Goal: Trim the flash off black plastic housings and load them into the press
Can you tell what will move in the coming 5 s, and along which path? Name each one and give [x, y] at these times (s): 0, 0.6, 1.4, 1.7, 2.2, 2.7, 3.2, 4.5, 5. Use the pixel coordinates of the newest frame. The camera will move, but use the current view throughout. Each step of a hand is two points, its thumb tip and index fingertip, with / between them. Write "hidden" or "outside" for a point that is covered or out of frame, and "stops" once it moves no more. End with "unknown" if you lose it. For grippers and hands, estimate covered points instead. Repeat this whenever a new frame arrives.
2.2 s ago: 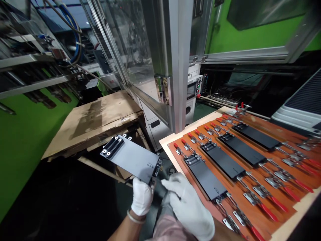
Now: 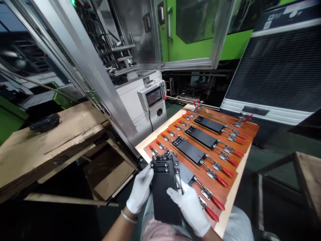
black plastic housing: [166, 191] [158, 199] [134, 174] [140, 188] [147, 198] [130, 171] [129, 167] stops
thin metal trimming tool: [179, 182] [171, 180] [134, 171] [148, 172] [157, 181] [140, 174] [124, 180] [127, 182] [133, 180]
left hand: [155, 168]/[159, 163] [157, 174]/[157, 167] [130, 169]/[131, 165] [132, 172]/[126, 165] [135, 177]/[137, 164] [118, 175]/[124, 167] [113, 177]/[115, 168] [112, 177]/[114, 170] [114, 178]/[117, 171]
right hand: [167, 187]/[166, 176] [174, 179]/[170, 179] [137, 177]/[137, 182] [139, 181]/[141, 176] [149, 194]/[149, 191] [145, 180]/[140, 183] [130, 187]/[123, 194] [134, 184]/[128, 190] [142, 183]/[138, 191]

